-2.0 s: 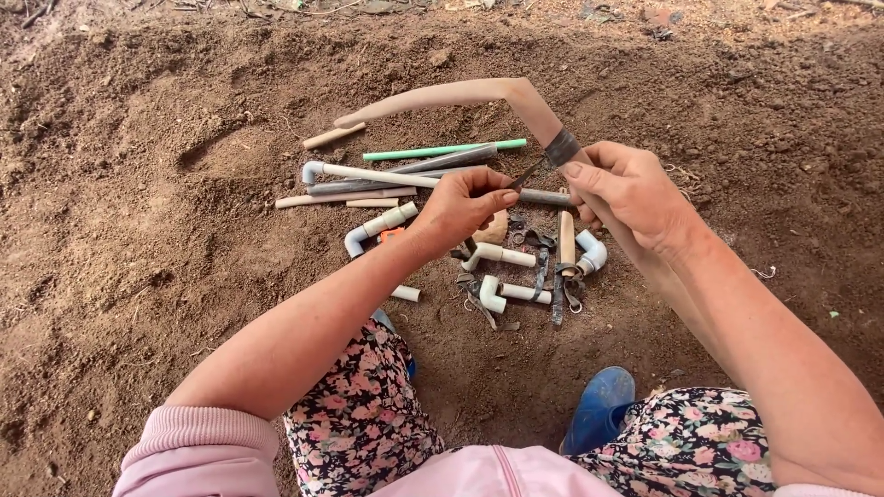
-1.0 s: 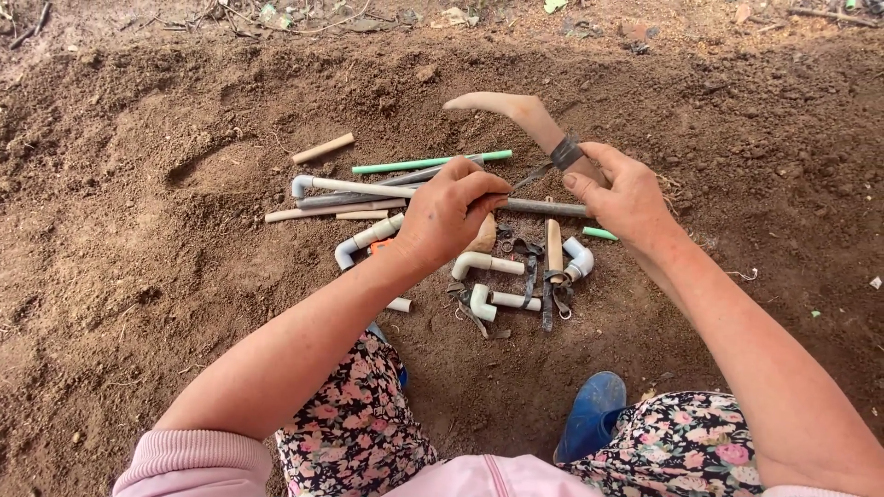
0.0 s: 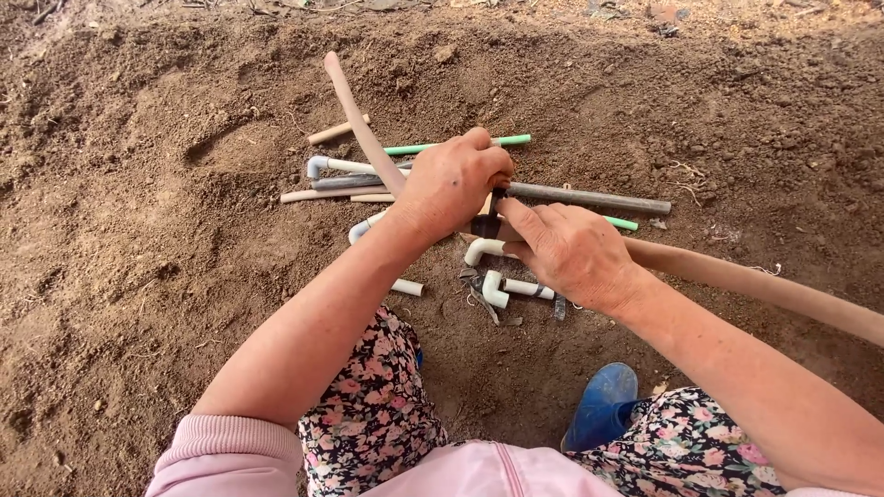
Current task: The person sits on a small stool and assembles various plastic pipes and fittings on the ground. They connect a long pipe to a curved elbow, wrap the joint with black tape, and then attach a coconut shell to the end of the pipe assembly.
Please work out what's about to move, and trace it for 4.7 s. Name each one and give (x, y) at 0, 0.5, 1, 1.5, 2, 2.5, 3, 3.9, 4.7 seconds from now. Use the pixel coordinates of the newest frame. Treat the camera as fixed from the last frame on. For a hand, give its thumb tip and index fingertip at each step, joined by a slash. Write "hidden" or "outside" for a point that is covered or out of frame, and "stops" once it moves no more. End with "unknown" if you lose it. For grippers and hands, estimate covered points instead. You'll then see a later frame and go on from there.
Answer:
long tan flexible hose: (532, 235) (579, 188) (572, 192) (588, 184) (612, 167) (580, 182) (542, 228) (589, 196) (607, 190)
black rubber tape strip: (488, 221) (544, 173) (544, 170) (558, 163) (583, 144) (551, 160) (498, 206) (558, 179) (578, 164)
left hand: (512, 176)/(504, 173) (536, 177)/(528, 166) (542, 210)/(533, 197) (519, 196)/(509, 194) (520, 181)/(509, 191) (525, 165)/(528, 182) (507, 150)/(509, 177) (507, 166)/(489, 167) (528, 175)/(544, 169)
right hand: (509, 245)/(503, 203) (550, 203)/(543, 165) (549, 195)/(540, 163) (563, 188)/(562, 158) (579, 169)/(592, 137) (552, 191)/(560, 153) (517, 232)/(515, 209) (563, 213)/(560, 163) (583, 201)/(570, 161)

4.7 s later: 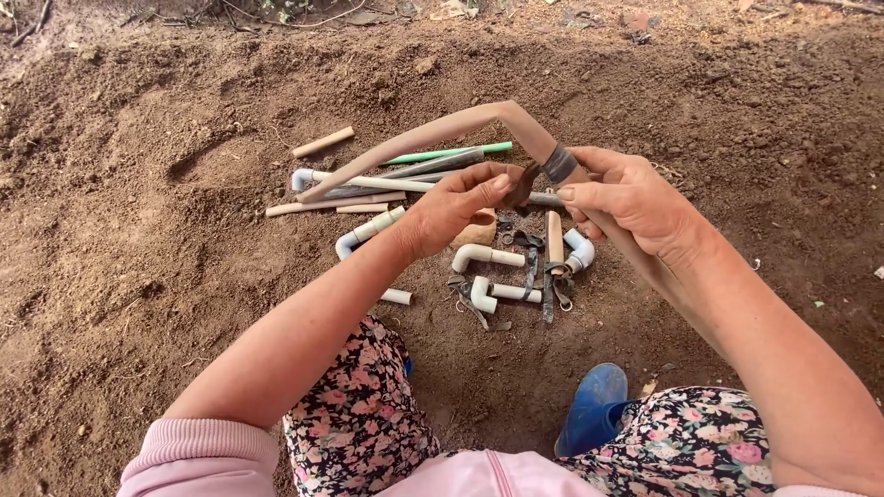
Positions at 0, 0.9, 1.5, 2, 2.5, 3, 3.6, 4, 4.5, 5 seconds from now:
long tan flexible hose: (583, 189) (601, 179) (604, 181) (608, 174) (579, 186) (545, 235) (526, 249) (527, 228) (568, 201) (567, 194)
black rubber tape strip: (555, 166) (571, 154) (574, 157) (581, 152) (549, 170) (503, 223) (483, 228) (489, 215) (541, 177) (541, 173)
left hand: (507, 177)/(523, 172) (492, 218)/(503, 199) (516, 237)/(509, 222) (500, 228)/(498, 218) (524, 236)/(516, 230) (515, 194)/(511, 201) (492, 184)/(487, 195) (484, 140)/(476, 164) (509, 213)/(508, 166) (514, 205)/(509, 199)
right hand: (561, 200)/(547, 162) (577, 189)/(567, 147) (579, 188)/(572, 146) (585, 179)/(582, 143) (548, 206)/(549, 162) (515, 241)/(521, 233) (502, 246)/(495, 228) (503, 242)/(499, 203) (542, 215)/(535, 187) (539, 208)/(534, 183)

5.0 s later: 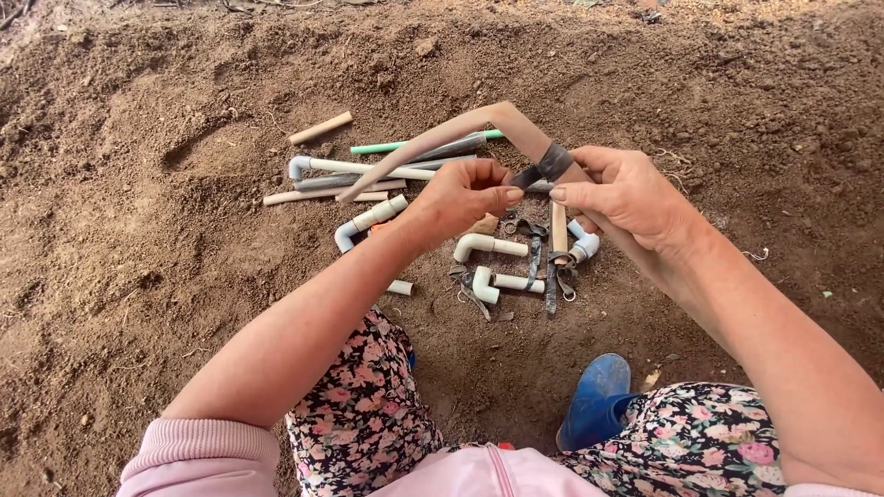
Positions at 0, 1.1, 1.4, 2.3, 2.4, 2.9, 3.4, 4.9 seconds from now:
long tan flexible hose: (579, 186) (549, 199) (549, 197) (554, 197) (552, 190) (482, 141) (453, 124) (419, 125)
black rubber tape strip: (551, 163) (517, 177) (515, 175) (526, 180) (524, 169) (420, 112) (366, 88) (339, 71)
left hand: (522, 197)/(516, 190) (512, 193)/(511, 195) (511, 185)/(519, 193) (543, 183)/(531, 165) (543, 167)/(531, 154) (415, 94)/(408, 105) (409, 95)/(403, 96) (489, 168)/(473, 139)
right hand: (549, 201)/(544, 174) (532, 204)/(537, 166) (534, 197)/(537, 166) (524, 219)/(528, 185) (512, 214)/(518, 182) (564, 214)/(561, 209) (555, 208)/(575, 180) (525, 209)/(551, 207)

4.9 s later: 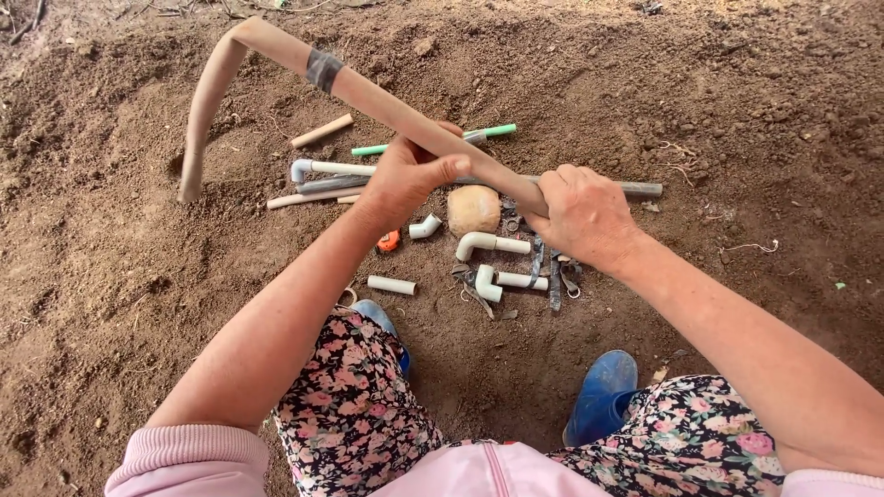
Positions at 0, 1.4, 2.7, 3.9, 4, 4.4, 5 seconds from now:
long tan flexible hose: (407, 121) (417, 112) (432, 115) (387, 184) (378, 198) (291, 218) (303, 253)
black rubber tape strip: (323, 70) (324, 65) (345, 71) (319, 176) (313, 191) (223, 215) (270, 248)
left hand: (479, 162)/(463, 134) (511, 185)/(499, 144) (521, 184)/(507, 164) (196, 168)/(225, 165) (187, 179)/(211, 177) (129, 185)/(130, 185) (455, 301)/(454, 291)
right hand: (521, 203)/(547, 201) (512, 181)/(543, 182) (514, 177)/(531, 182) (590, 236)/(595, 201) (599, 256)/(601, 222) (494, 275)/(491, 233) (469, 267)/(467, 244)

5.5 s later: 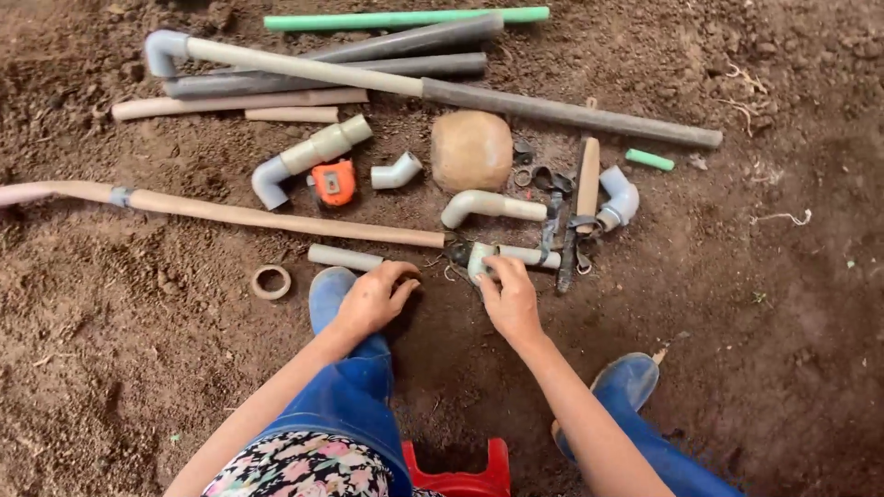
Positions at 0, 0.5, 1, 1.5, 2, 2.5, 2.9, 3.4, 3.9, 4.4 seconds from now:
long tan flexible hose: (193, 208) (193, 208) (193, 208) (193, 208) (193, 208) (193, 208) (193, 208) (193, 208) (157, 175) (245, 120)
black rubber tape strip: (120, 197) (120, 197) (120, 197) (120, 197) (120, 197) (120, 197) (120, 197) (120, 197) (41, 158) (162, 104)
saw blade with black wrapped handle: (573, 207) (573, 207) (569, 202) (562, 200) (558, 208) (672, 198) (651, 231) stops
right hand: (481, 276)/(483, 260) (558, 269)/(579, 267) (544, 260)/(561, 258) (537, 258)/(539, 264) (521, 250)/(545, 247) (614, 251)/(619, 253) (577, 234)/(590, 225) (444, 224)/(442, 206) (432, 215)/(424, 215) (454, 162)/(456, 116)

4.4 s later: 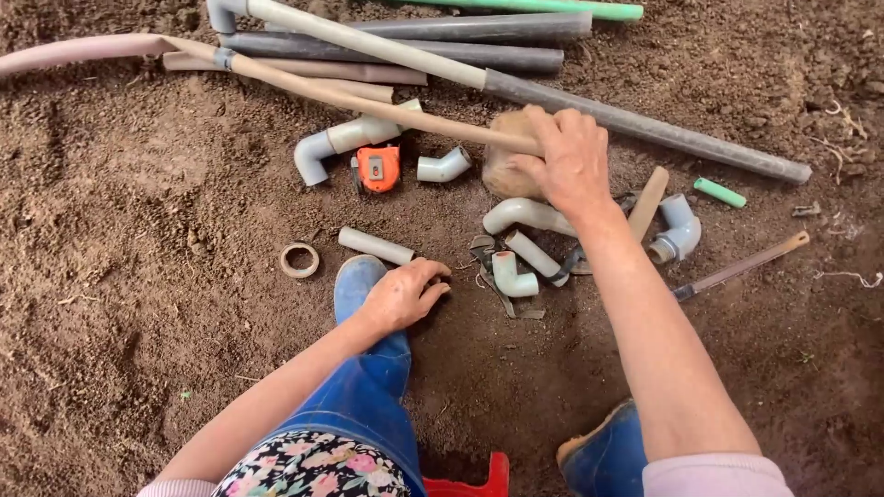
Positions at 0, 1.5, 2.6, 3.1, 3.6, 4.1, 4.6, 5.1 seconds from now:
dark grey straight pipe: (392, 52) (392, 52) (434, 51) (602, 117) (766, 242) (735, 192) stops
right hand: (512, 163)/(525, 114) (601, 103)/(588, 80) (590, 90)/(593, 55) (606, 267)/(616, 255) (627, 245)/(622, 234) (609, 225)/(600, 225) (533, 244)/(546, 216) (443, 232)/(439, 218)

